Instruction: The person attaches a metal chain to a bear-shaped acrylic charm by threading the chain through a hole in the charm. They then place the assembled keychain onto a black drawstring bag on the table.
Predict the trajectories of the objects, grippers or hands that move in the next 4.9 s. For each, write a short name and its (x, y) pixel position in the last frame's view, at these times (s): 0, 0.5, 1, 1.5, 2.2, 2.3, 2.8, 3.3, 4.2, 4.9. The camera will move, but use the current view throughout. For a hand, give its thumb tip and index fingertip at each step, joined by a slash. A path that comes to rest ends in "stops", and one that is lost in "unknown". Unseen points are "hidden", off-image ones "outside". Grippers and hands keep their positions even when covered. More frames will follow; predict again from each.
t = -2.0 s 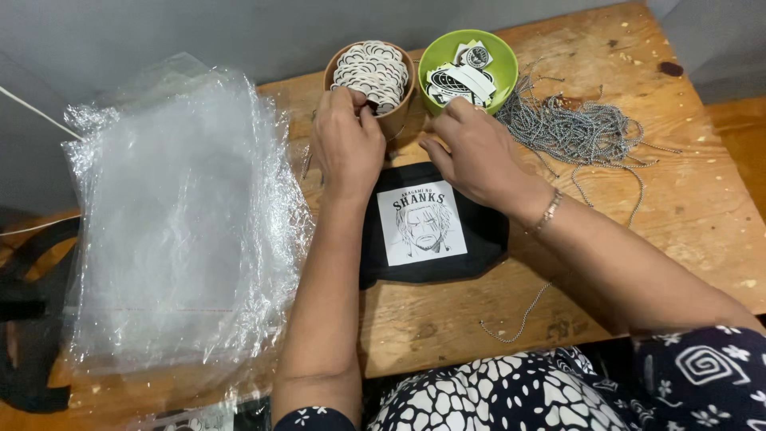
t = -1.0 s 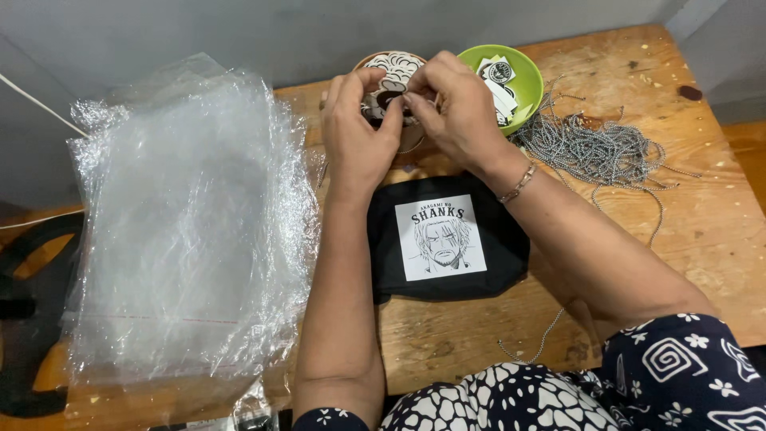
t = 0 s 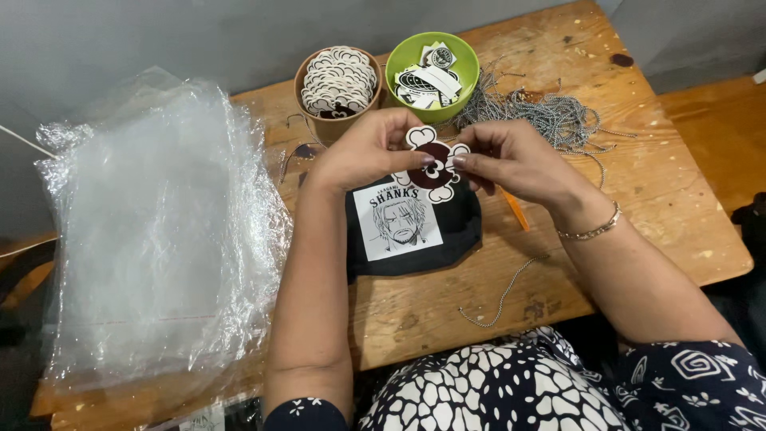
brown and white bear-shaped charm: (432, 165) (440, 184) (419, 169) (420, 171) (429, 170) (427, 170) (435, 177) (436, 177) (450, 173) (453, 181)
short metal ball chain: hidden hidden hidden hidden hidden hidden hidden hidden (430, 152) (461, 156)
left hand: (433, 166)/(433, 142) (442, 174)/(441, 145) (429, 154)/(425, 140) (425, 156)/(419, 145) (433, 154)/(429, 145) (430, 153)/(427, 145) (437, 159)/(428, 155) (435, 157)/(430, 153) (437, 161)/(442, 145) (439, 166)/(440, 163)
right hand: (457, 163)/(452, 159) (459, 178)/(459, 180) (477, 211)/(480, 200) (447, 255)/(446, 225) (448, 212)/(449, 202) (443, 199)/(440, 177) (509, 126)/(507, 117) (504, 119)/(515, 124) (454, 157)/(454, 155) (478, 154)/(482, 160)

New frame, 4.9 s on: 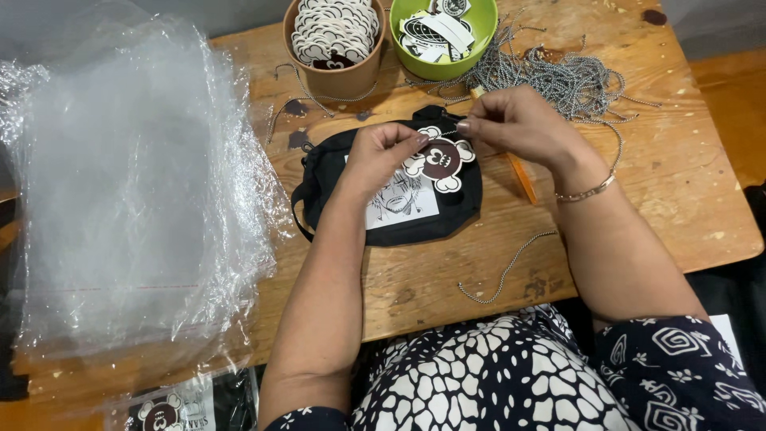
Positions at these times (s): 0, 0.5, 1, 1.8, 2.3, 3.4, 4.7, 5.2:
brown and white bear-shaped charm: (439, 159) (438, 158) (440, 152) (441, 156) (439, 153) (442, 147) stops
short metal ball chain: (446, 133) (462, 126) (475, 129) (436, 138) (433, 134) (439, 129) stops
left hand: (424, 144)/(426, 140) (423, 139)/(421, 145) (426, 141)/(425, 137) (440, 155)/(441, 122) (437, 150)/(432, 126) (436, 138)/(437, 119) (439, 139)/(443, 121) (435, 134)/(432, 119)
right hand: (465, 130)/(470, 137) (488, 120)/(492, 129) (477, 139)/(482, 129) (443, 141)/(443, 133) (438, 140)/(442, 135) (447, 132)/(455, 132) (446, 133)/(451, 133) (441, 134)/(442, 130)

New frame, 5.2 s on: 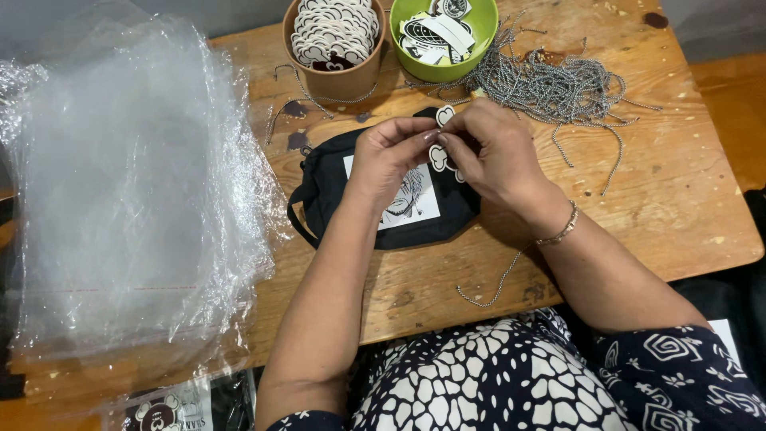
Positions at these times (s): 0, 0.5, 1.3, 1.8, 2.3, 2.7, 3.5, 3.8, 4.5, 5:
brown and white bear-shaped charm: (445, 147) (441, 149) (442, 154) (438, 152) (438, 152) (436, 161) (433, 160) (430, 161) stops
left hand: (434, 136)/(431, 121) (430, 136)/(425, 120) (430, 129)/(430, 119) (426, 128)/(430, 118) (422, 126)/(426, 118) (430, 137)/(435, 128) (434, 137)/(437, 130) (431, 141)/(436, 139) (421, 124)/(425, 127) (426, 141)/(429, 137)
right hand: (440, 137)/(441, 133) (441, 140)/(444, 136) (438, 132)/(440, 132) (437, 130)/(441, 124) (438, 123)/(434, 113) (436, 134)/(437, 125) (436, 135)/(436, 126) stops

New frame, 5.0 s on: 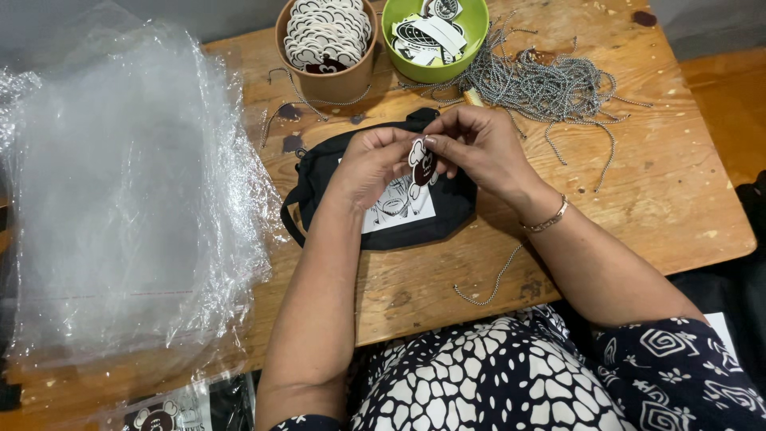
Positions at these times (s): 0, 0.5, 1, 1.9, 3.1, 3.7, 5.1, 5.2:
brown and white bear-shaped charm: (423, 165) (426, 165) (427, 165) (425, 160) (431, 150) stops
left hand: (420, 142)/(423, 138) (424, 143)/(428, 138) (429, 140)/(432, 138) (445, 151)/(433, 126) (430, 139)/(420, 117) (431, 137)/(423, 115) (439, 140)/(434, 119) (436, 139)/(432, 119)
right hand: (426, 142)/(427, 131) (428, 142)/(427, 132) (428, 142)/(427, 131) (430, 134)/(431, 124) (441, 128)/(435, 120) (446, 129)/(437, 119) (445, 125)/(449, 106) (444, 126)/(448, 108)

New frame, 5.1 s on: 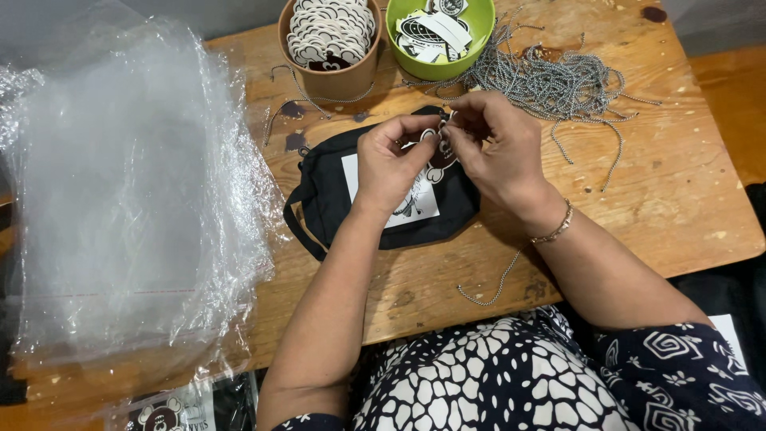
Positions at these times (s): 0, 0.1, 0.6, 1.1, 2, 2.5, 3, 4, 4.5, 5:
brown and white bear-shaped charm: (440, 151) (441, 151) (442, 151) (443, 148) (443, 156) (441, 159) (432, 151) (436, 167) (439, 174) (441, 177)
left hand: (443, 138)/(439, 117) (441, 138)/(437, 117) (441, 135)/(436, 109) (443, 137)/(441, 115) (442, 133)/(437, 114) (443, 138)/(441, 115) (445, 139)/(442, 111) (439, 134)/(443, 132) stops
right hand: (450, 123)/(455, 104) (450, 124)/(454, 106) (448, 132)/(449, 109) (452, 127)/(456, 99) (445, 128)/(443, 110) (442, 128)/(442, 105) (447, 132)/(444, 105) (450, 129)/(443, 121) (450, 130)/(449, 126) (447, 133)/(447, 131)

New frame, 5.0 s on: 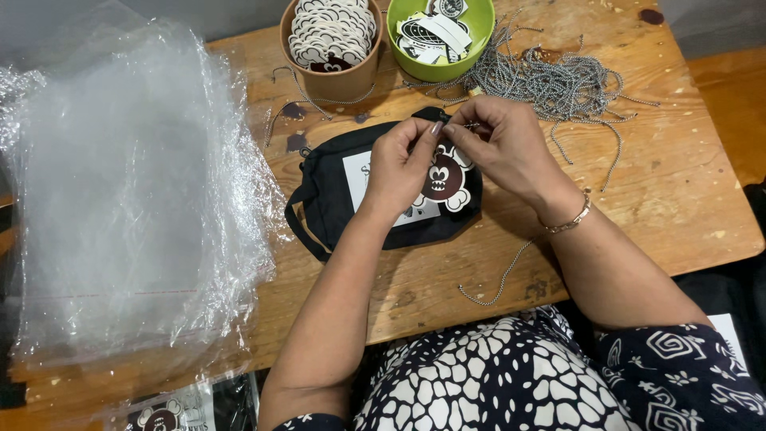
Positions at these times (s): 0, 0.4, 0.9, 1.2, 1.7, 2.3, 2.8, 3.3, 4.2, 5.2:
brown and white bear-shaped charm: (442, 177) (439, 167) (440, 136) (440, 136) (455, 147) (463, 130) (449, 135) (446, 132) stops
left hand: (436, 129)/(445, 134) (424, 128)/(420, 113) (430, 123)/(418, 104) (429, 126)/(429, 123) (454, 152)/(451, 141) (439, 138)/(442, 132) (441, 136)/(438, 129) (439, 140)/(431, 116) (425, 125)/(428, 120) (429, 140)/(415, 109)
right hand: (448, 133)/(448, 132) (463, 117)/(467, 120) (447, 128)/(445, 127) (448, 130)/(450, 131) (454, 130)/(459, 131) (468, 105)/(475, 113) (461, 111)/(467, 116) (458, 115)/(465, 121) (462, 109)/(470, 115) (458, 120)/(467, 124)

